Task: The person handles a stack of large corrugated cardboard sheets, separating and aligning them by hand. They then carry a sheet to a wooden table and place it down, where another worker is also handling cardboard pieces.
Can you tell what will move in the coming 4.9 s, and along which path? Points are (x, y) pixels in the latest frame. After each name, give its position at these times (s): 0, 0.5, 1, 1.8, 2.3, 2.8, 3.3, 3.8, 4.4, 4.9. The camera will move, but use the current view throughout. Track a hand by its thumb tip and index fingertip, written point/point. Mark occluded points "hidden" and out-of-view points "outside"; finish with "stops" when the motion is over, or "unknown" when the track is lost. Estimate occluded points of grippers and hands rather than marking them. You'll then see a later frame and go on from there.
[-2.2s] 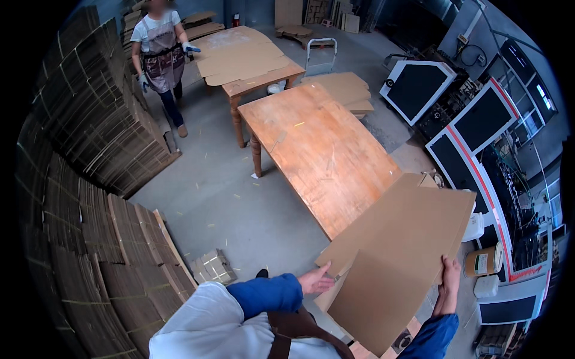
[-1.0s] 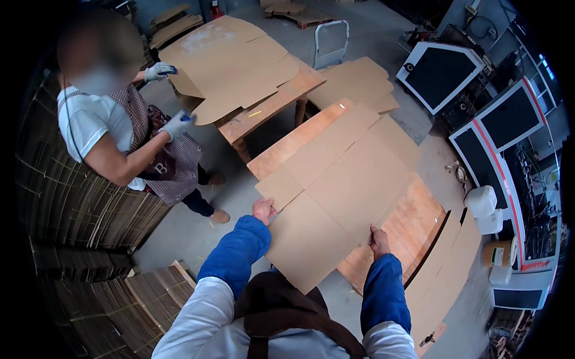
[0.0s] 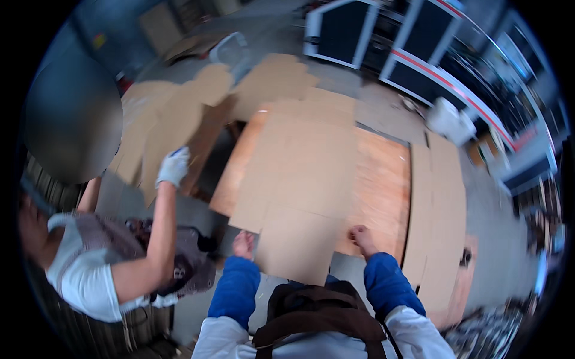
large die-cut brown cardboard sheet: (298, 175) (329, 166) stops
left hand: (242, 230)/(245, 231) (293, 267)/(293, 263) (373, 274)/(373, 271) (392, 272)/(391, 269) (386, 277)/(383, 275) (358, 281)/(357, 279) (350, 274)/(350, 271) (348, 270)/(347, 267) (320, 288)/(318, 288) (312, 298)/(311, 300)
right hand: (351, 229)/(351, 229) (361, 260)/(362, 256) (397, 291)/(396, 288) (410, 288)/(408, 286) (409, 293)/(409, 290) (397, 285)/(397, 282) (393, 280)/(393, 277) (387, 283)/(387, 279) (386, 287)/(386, 283) (388, 288)/(388, 284)

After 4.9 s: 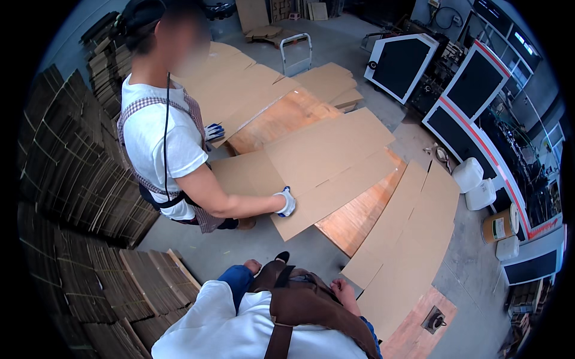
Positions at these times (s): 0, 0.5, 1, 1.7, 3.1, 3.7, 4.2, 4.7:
left hand: (262, 265)/(260, 268) (268, 258)/(268, 259) (274, 256)/(275, 259) (272, 257)/(272, 259) stops
right hand: (331, 284)/(334, 283) (337, 286)/(340, 285) (340, 286)/(343, 285) (341, 285)/(344, 284) (334, 289)/(338, 289) (333, 294)/(336, 294) (333, 296)/(336, 297) (334, 291)/(337, 293)

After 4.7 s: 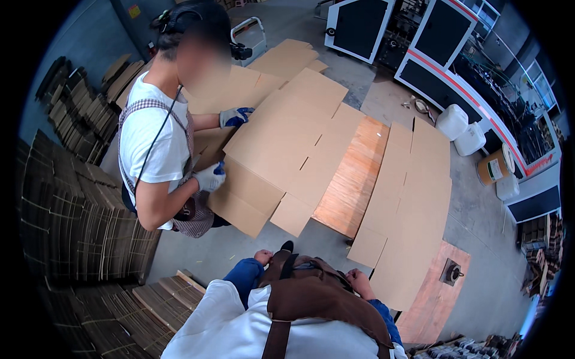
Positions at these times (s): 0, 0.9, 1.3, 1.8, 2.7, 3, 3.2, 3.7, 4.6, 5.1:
left hand: (272, 252)/(272, 255) (272, 254)/(273, 255) (269, 252)/(271, 255) (287, 247)/(286, 248) (385, 257)/(392, 240) (384, 256)/(389, 237) (390, 256)/(388, 236) (390, 256)/(384, 234) (433, 181)/(424, 175) (429, 176)/(420, 177)
right hand: (346, 274)/(349, 274) (343, 272)/(347, 272) (339, 274)/(343, 273) (342, 307)/(343, 309) (376, 326)/(374, 327) (393, 325)/(389, 329) (408, 319)/(405, 321) (442, 281)/(440, 282) (467, 213)/(467, 215) (452, 129)/(451, 131)

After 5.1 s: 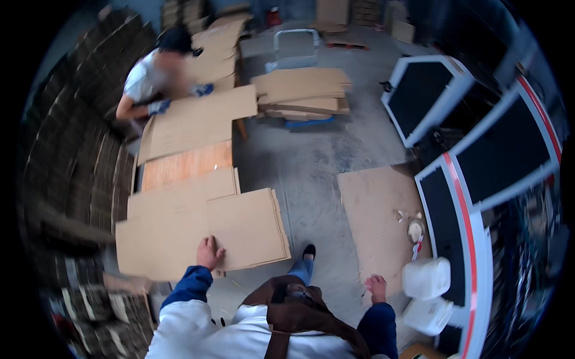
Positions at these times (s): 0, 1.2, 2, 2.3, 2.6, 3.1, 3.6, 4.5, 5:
large die-cut brown cardboard sheet: (299, 84) (299, 84) (299, 84) (310, 88) (309, 89) (320, 76) (326, 53) (287, 27) (189, 64)
left hand: (225, 248)/(216, 235) (312, 171)/(313, 175) (332, 105)/(335, 112) (329, 105)/(332, 110) (329, 105)/(332, 110) (327, 101)/(330, 104) (338, 88)/(344, 92) (316, 70)/(311, 65) (249, 117)/(239, 127)
right hand: (376, 278)/(373, 279) (367, 129)/(366, 131) (348, 77)/(348, 76) (330, 74)/(332, 74) (331, 73)/(334, 77) (344, 65)/(345, 68) (352, 33)/(353, 34) (371, 13)/(365, 8) (308, 33)/(294, 34)

